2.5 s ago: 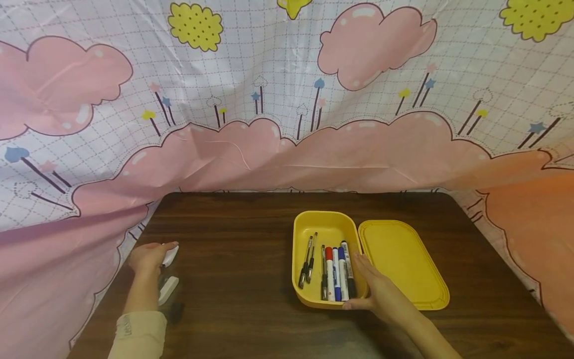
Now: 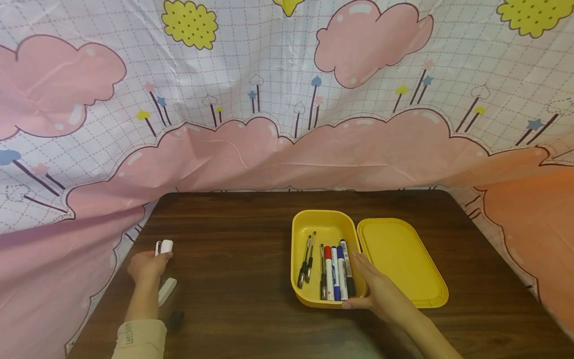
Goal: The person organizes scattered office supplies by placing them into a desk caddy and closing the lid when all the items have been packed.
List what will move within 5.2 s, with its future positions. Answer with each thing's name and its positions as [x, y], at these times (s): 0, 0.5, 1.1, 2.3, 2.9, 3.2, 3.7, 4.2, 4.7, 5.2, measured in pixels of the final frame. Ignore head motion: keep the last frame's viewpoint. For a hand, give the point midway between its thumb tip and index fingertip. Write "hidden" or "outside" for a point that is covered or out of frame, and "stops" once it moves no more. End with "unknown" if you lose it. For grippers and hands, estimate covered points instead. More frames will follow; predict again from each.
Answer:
small white stapler: [164, 248] [173, 227] [203, 209] [294, 224] [316, 241] [324, 249] [327, 255] [320, 253] [316, 258] [316, 258]
left hand: [172, 253] [180, 231] [209, 211] [298, 227] [320, 245] [329, 253] [330, 259] [328, 250] [327, 243] [307, 213]

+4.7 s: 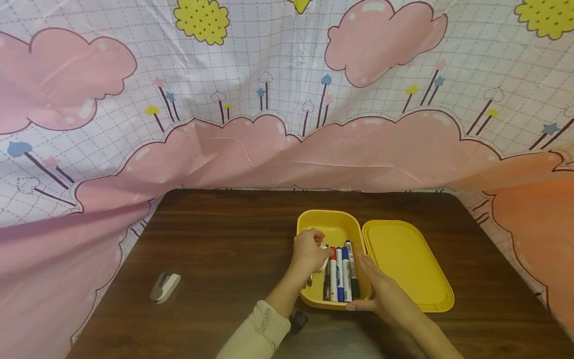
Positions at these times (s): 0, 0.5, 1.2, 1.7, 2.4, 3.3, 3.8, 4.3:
left hand: [332, 243] [314, 212] [249, 200] [182, 217] [157, 255] [167, 279] [170, 282] [170, 284]

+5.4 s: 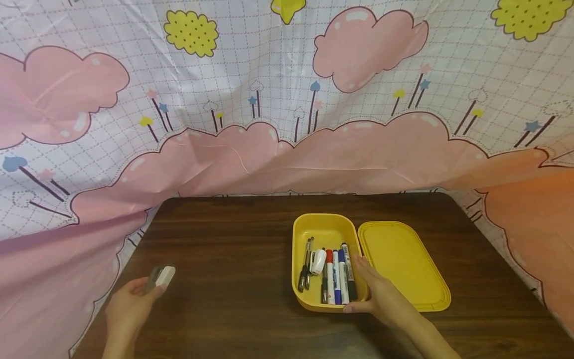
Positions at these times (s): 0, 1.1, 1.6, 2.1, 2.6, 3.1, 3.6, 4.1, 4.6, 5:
gray and white stapler: [161, 279] [225, 218] [262, 212] [299, 223] [323, 248] [329, 256] [335, 259] stops
left hand: [163, 278] [228, 220] [265, 214] [302, 224] [325, 248] [332, 257] [338, 261] stops

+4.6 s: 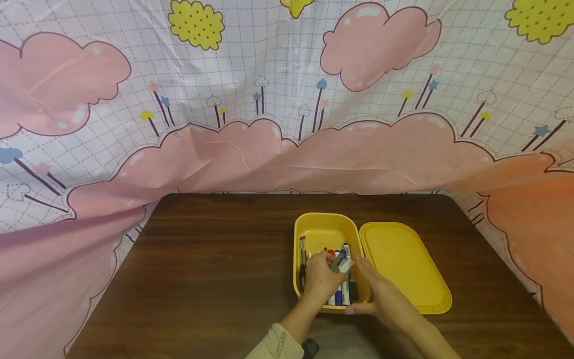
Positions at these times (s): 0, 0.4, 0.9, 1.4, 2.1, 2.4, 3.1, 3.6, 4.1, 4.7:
left hand: [345, 267] [344, 263] [342, 261] [336, 253] [319, 236] [316, 234] [314, 248] [309, 259] [310, 265] [310, 276]

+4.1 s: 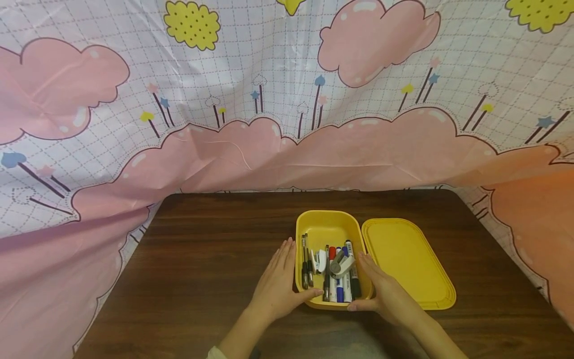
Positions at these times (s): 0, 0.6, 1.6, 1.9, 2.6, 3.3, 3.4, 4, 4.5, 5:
left hand: [311, 263] [311, 273] stops
right hand: [354, 279] [354, 279] [354, 278] [354, 278] [354, 277] [354, 277] [354, 274] [370, 259] [391, 245] [423, 249]

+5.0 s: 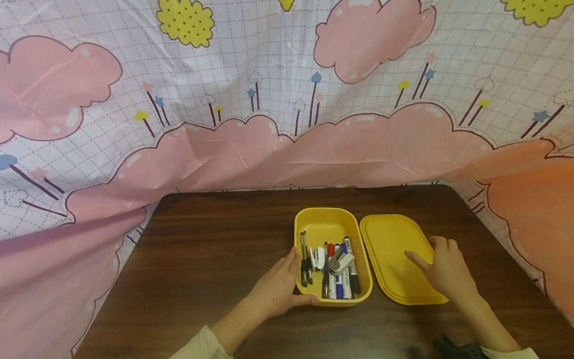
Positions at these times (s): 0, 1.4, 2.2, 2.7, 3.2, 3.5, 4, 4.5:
yellow plastic lid: [406, 259] [406, 259] [407, 244] [406, 239] [391, 222] [374, 224] [367, 224] [364, 220]
right hand: [421, 245] [428, 269] [435, 243] [427, 233] [406, 233] [388, 236] [380, 236] [376, 233]

